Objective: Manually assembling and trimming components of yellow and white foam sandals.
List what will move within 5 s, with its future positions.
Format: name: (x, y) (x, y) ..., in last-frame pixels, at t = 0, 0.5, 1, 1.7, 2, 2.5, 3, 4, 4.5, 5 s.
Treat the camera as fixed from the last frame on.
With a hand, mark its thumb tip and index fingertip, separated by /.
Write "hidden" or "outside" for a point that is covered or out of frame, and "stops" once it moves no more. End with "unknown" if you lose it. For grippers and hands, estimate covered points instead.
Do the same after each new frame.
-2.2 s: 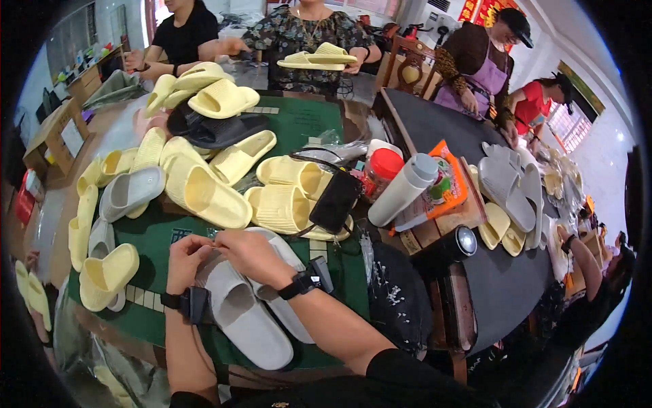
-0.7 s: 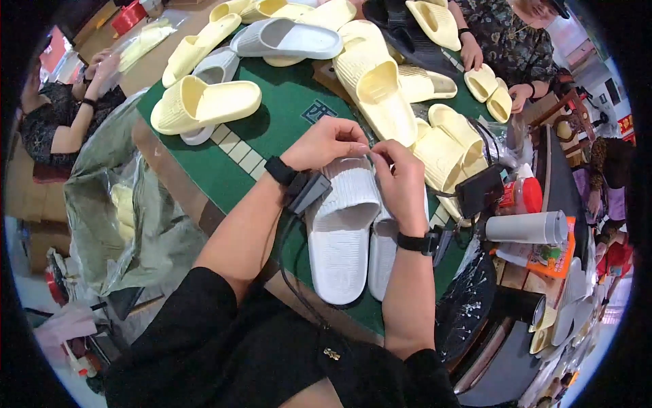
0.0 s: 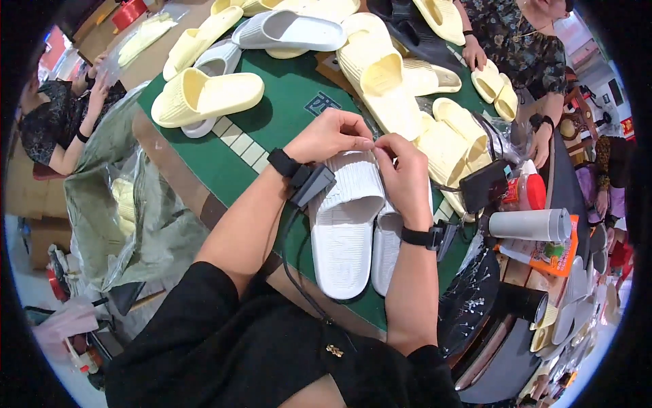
light gray foam sandal: (344, 222) (344, 222) (344, 222) (344, 222) (344, 219) (305, 138) (238, 55) stops
light gray foam sandal: (386, 240) (386, 240) (386, 240) (386, 240) (401, 235) (375, 123) (289, 28) stops
yellow foam sandal: hidden hidden hidden hidden hidden hidden (563, 348) (563, 348) (590, 325) hidden
yellow foam sandal: hidden hidden hidden hidden hidden hidden hidden (575, 329) (595, 325) hidden
left hand: (371, 145)/(368, 144) (336, 93)/(336, 97) (324, 32)/(339, 37) (382, 112)/(392, 110) (386, 217)/(402, 166) (334, 89)/(346, 51) (322, 117)/(332, 95) (345, 154)/(353, 150) (345, 156)/(352, 153) (351, 132)/(361, 127)
right hand: (379, 150)/(379, 146) (395, 143)/(398, 135) (336, 185)/(325, 179) (396, 241)/(375, 240) (492, 281)/(471, 274) (483, 295)/(464, 283) (503, 335)/(489, 324) (575, 330)/(576, 321) (586, 329)/(590, 326) unknown

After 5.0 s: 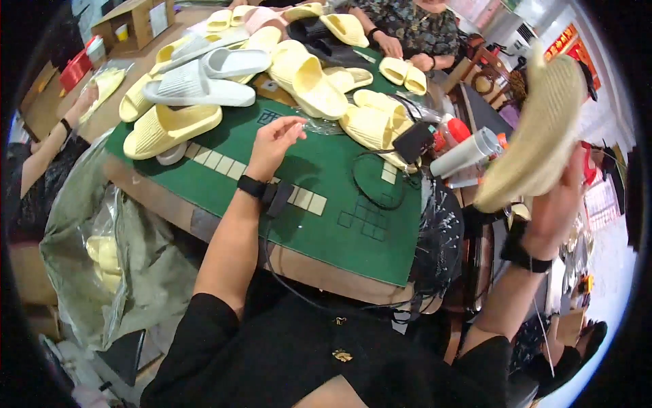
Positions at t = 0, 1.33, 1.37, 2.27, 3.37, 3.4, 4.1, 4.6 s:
yellow foam sandal: (530, 138) (304, 183) stops
yellow foam sandal: (537, 76) (354, 171) stops
thin plastic tag fastener: hidden (464, 177) (465, 178) hidden hidden hidden (373, 204) (355, 193)
left hand: (299, 128)/(304, 124) (310, 158)/(304, 136) (307, 152)/(301, 134) (279, 130)/(280, 123) (286, 140)/(285, 134) (286, 140)/(286, 134) (286, 142)/(285, 136) (278, 136)/(277, 130)
right hand: (567, 149)/(558, 128) (473, 180)/(458, 174) (477, 183)/(462, 176) (496, 209)/(481, 204) (463, 194)/(448, 193) (463, 194)/(449, 193) (394, 209)/(376, 206) (375, 188)/(360, 188)

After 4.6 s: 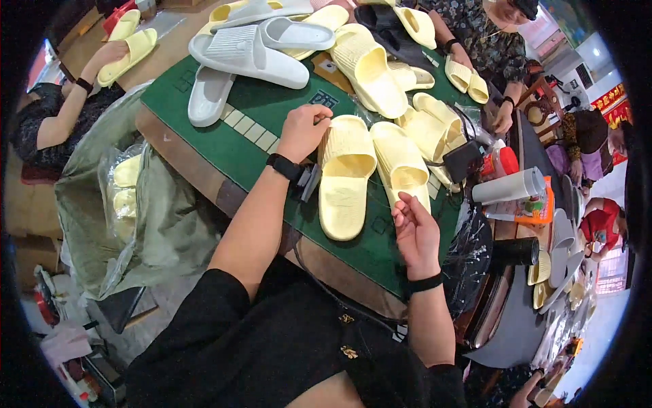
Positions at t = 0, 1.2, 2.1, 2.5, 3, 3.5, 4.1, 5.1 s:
yellow foam sandal: (400, 173) (399, 165) (393, 167) (392, 163) (406, 174) stops
thin plastic tag fastener: (395, 199) hidden hidden hidden hidden (347, 112) stops
left hand: (329, 122)/(328, 114) (360, 122)/(355, 117) (383, 130)/(384, 126) (363, 117)/(359, 116) (355, 116)/(360, 113) (336, 111)/(337, 115) (338, 117)/(342, 118) (335, 114)/(335, 115)
right hand: (417, 199)/(401, 196) (401, 168)/(389, 175) (396, 170)/(387, 175) (388, 162)/(380, 166) (396, 116)/(406, 112) (355, 119)/(357, 123) (361, 114)/(363, 116) (360, 114)/(364, 114)

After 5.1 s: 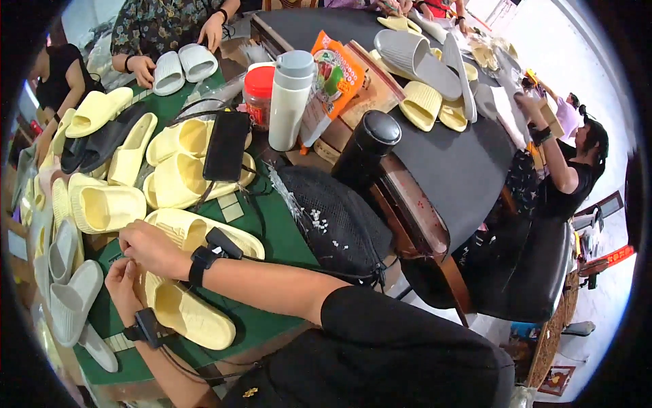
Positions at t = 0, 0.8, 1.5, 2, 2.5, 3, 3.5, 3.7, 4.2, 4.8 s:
thin plastic tag fastener: (124, 256) hidden hidden hidden hidden (142, 251) (143, 243) (143, 239) (140, 253) hidden
left hand: (130, 262)/(131, 261) (127, 265)/(129, 264) (126, 266)/(128, 265) (125, 266)/(127, 267) (131, 264)/(132, 263) (147, 255)/(148, 252) (146, 250)/(148, 246) (144, 250)/(146, 246) (145, 260)/(144, 257) (139, 262)/(139, 260)
right hand: (129, 253)/(131, 248) (126, 261)/(127, 254) (128, 264)/(129, 258) (127, 264)/(128, 257) (125, 263)/(131, 255) (141, 250)/(141, 246) (140, 241)/(137, 237) (145, 233)/(142, 231) (136, 250)/(136, 244) (134, 253)/(136, 248)

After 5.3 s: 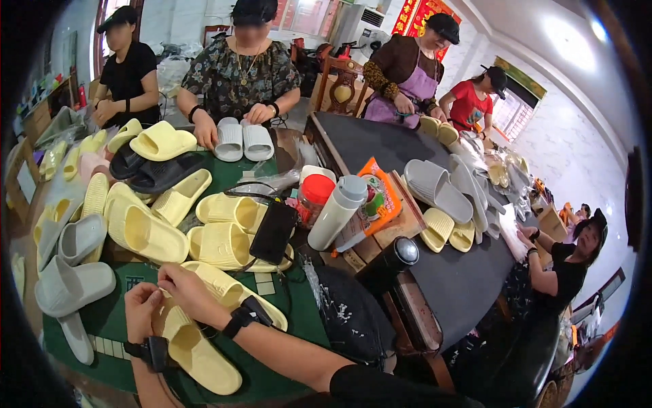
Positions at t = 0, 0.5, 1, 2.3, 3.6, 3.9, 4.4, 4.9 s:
yellow foam sandal: (197, 349) (197, 349) (197, 349) (197, 349) (199, 347) (204, 342) (214, 336) (210, 335)
left hand: (159, 293)/(159, 291) (162, 293)/(161, 292) (152, 297)/(153, 297) (182, 287)/(181, 284) (189, 304)/(172, 267) (214, 329)/(198, 278) (217, 306)/(218, 269) (203, 290)/(196, 256)
right hand: (164, 283)/(166, 278) (164, 287)/(165, 282) (154, 292)/(153, 287) (180, 282)/(182, 273) (212, 220)/(217, 223) (528, 317)/(513, 320) (507, 322)/(495, 317) (459, 288)/(457, 285)

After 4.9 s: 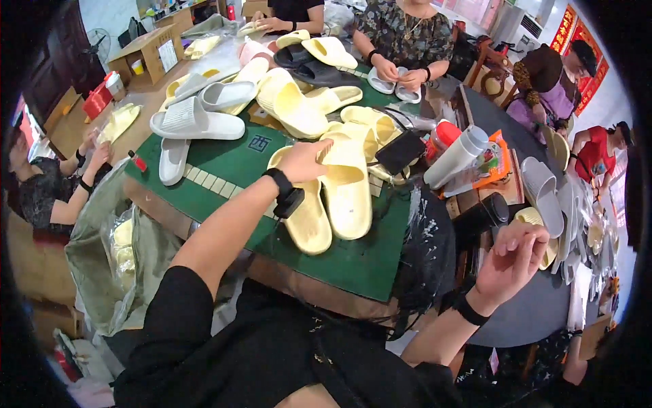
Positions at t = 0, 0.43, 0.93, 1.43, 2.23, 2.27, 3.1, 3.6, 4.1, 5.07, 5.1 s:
yellow foam sandal: (304, 207) (217, 112) (204, 98) stops
yellow foam sandal: (345, 184) (250, 74) (243, 98) stops
small red bottle: (139, 162) (139, 162) (139, 162) (143, 162) (273, 211) (285, 222) (307, 271) (308, 246) (308, 236) (315, 326) (317, 330)
left hand: (323, 166)/(332, 138) (231, 63)/(233, 37) (187, 123)/(167, 103) (154, 160)/(143, 163) (275, 215)/(270, 198) (290, 229)/(285, 208) (314, 287)/(329, 272) (318, 260)/(315, 244) (318, 254)/(321, 234) (293, 319)/(290, 298) (299, 317)/(294, 305)
right hand: (530, 236)/(529, 234) (503, 221)/(503, 225) (410, 202)/(414, 193) (409, 236)/(401, 199) (290, 254)/(308, 235) (288, 240)/(314, 223) (305, 260)/(323, 253) (318, 241)/(321, 231) (323, 238)/(309, 218) (337, 242)/(342, 233) (336, 242)/(341, 233)

